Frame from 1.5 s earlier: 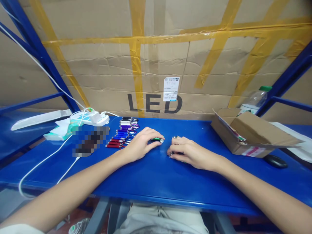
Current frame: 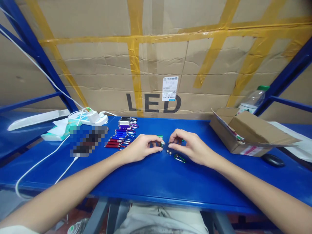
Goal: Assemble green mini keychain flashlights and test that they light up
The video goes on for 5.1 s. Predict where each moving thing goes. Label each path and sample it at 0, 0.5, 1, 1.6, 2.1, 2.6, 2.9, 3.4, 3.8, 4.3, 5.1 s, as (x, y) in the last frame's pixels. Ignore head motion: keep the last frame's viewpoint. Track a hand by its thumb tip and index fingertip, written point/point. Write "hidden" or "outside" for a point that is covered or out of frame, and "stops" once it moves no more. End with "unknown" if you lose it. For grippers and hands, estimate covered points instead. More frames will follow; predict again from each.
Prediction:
green mini flashlight body: (159, 144) (160, 148) (162, 149) (163, 150) (161, 147) (161, 145) (160, 145) (163, 148) (164, 148) (164, 147) (161, 144)
left hand: (163, 149)/(164, 146) (163, 152)/(164, 150) (165, 153)/(165, 150) (167, 155)/(163, 153) (165, 149)/(166, 148) (164, 150)/(165, 146) (164, 150)/(165, 147) (165, 153)/(165, 150) (167, 153)/(166, 149) (167, 152)/(165, 150) (162, 146)/(166, 144)
right hand: (169, 144)/(172, 145) (171, 142)/(171, 143) (167, 149)/(168, 147) (164, 150)/(170, 148) (168, 145)/(171, 146) (170, 148)/(165, 146) (170, 150)/(164, 147) (169, 149)/(166, 149) (170, 148)/(168, 150) (170, 147)/(169, 148) (170, 154)/(172, 154)

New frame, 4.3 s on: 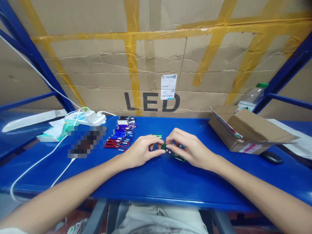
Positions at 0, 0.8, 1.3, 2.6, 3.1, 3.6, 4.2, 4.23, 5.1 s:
green mini flashlight body: (163, 147) (159, 143) (159, 142) (163, 145) (159, 139) (160, 141) (161, 144) (162, 144) (161, 142)
left hand: (166, 152)/(164, 149) (161, 145)/(165, 144) (161, 146)/(162, 143) (165, 150)/(165, 146) (160, 142)/(163, 140) (161, 144)/(164, 141) (163, 147)/(165, 144) stops
right hand: (169, 146)/(168, 147) (169, 153)/(171, 153) (171, 149)/(172, 151) (168, 144)/(173, 148) (168, 150)/(166, 151) (170, 141)/(170, 143) (168, 146)/(167, 147) (168, 146)/(167, 147) (174, 138)/(171, 139)

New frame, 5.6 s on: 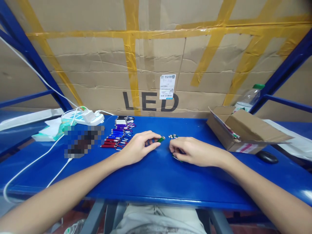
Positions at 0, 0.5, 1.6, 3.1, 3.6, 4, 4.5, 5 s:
green mini flashlight body: (160, 140) (162, 142) (161, 143) (161, 144) (158, 149) (158, 148) (161, 144) (159, 143)
flashlight end cap with ring: hidden (168, 140) (167, 142) (167, 142) (166, 146) (165, 145) (166, 143) (166, 142)
left hand: (160, 144)/(163, 139) (162, 145)/(164, 144) (164, 143)/(163, 150) (166, 143)/(163, 152) (163, 144)/(160, 155) (164, 144)/(160, 155) (165, 145)/(162, 149) (161, 146)/(163, 142)
right hand: (177, 154)/(176, 156) (171, 139)/(170, 140) (171, 142)/(169, 144) (171, 142)/(168, 144) (173, 145)/(165, 148) (173, 145)/(165, 147) (171, 144)/(167, 145) (169, 142)/(168, 143)

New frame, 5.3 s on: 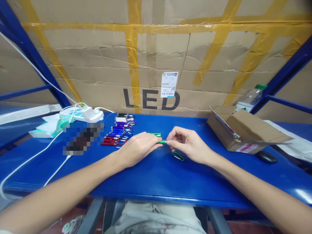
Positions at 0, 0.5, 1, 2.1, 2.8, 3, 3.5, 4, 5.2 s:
green mini flashlight body: (160, 142) (161, 139) (162, 142) (162, 143) (159, 140) (158, 142) (155, 138) (158, 137) (158, 144)
green carabiner clip: (178, 156) (178, 156) (178, 156) (178, 156) (178, 156) (178, 156) (178, 156) (175, 146) (169, 139)
flashlight end cap with ring: (166, 142) (167, 139) (167, 140) (167, 144) (165, 140) (165, 141) (163, 137) (163, 135) (166, 144)
left hand: (162, 146)/(162, 142) (161, 143)/(162, 140) (165, 141)/(162, 150) (162, 147)/(163, 143) (165, 141)/(163, 147) (165, 143)/(164, 144) (162, 139)/(162, 140) (164, 136)/(163, 143) (167, 145)/(167, 149)
right hand: (166, 142)/(170, 142) (166, 139)/(169, 138) (172, 144)/(169, 145) (165, 144)/(169, 147) (169, 143)/(167, 147) (167, 142)/(168, 148) (172, 144)/(178, 145) (176, 150)/(181, 154) (171, 141)/(165, 140)

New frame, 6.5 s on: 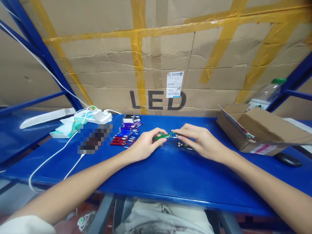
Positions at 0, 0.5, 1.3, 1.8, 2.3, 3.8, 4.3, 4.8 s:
green mini flashlight body: (161, 137) (163, 145) (170, 160) stops
green carabiner clip: (174, 135) (177, 145) (185, 162) stops
flashlight end cap with ring: (169, 136) (170, 146) (177, 162) stops
left hand: (167, 140)/(167, 135) (168, 144)/(166, 146) (171, 159)/(170, 158) (165, 141)/(168, 142) (163, 142)/(167, 136) (164, 140)/(165, 138) (165, 141)/(168, 138) (165, 142)/(167, 140)
right hand: (179, 138)/(170, 133) (177, 141)/(185, 150) (179, 140)/(193, 147) (185, 136)/(184, 139) (179, 146)/(177, 144) (178, 144)/(179, 148) (179, 142)/(177, 143) (179, 141)/(177, 142)

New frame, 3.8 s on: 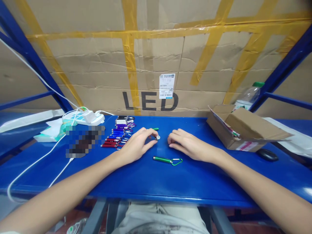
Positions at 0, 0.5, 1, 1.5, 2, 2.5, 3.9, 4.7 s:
green mini flashlight body: (156, 137) (156, 139) (157, 139) (156, 140) (157, 139) (157, 139) (159, 140) (161, 141)
right hand: (170, 144)/(171, 148) (171, 142)/(169, 143) (171, 141)/(169, 142) (171, 141)/(170, 143) (171, 141)/(170, 142) (171, 141)/(170, 142) (171, 139)/(171, 140) (171, 139)/(172, 140)

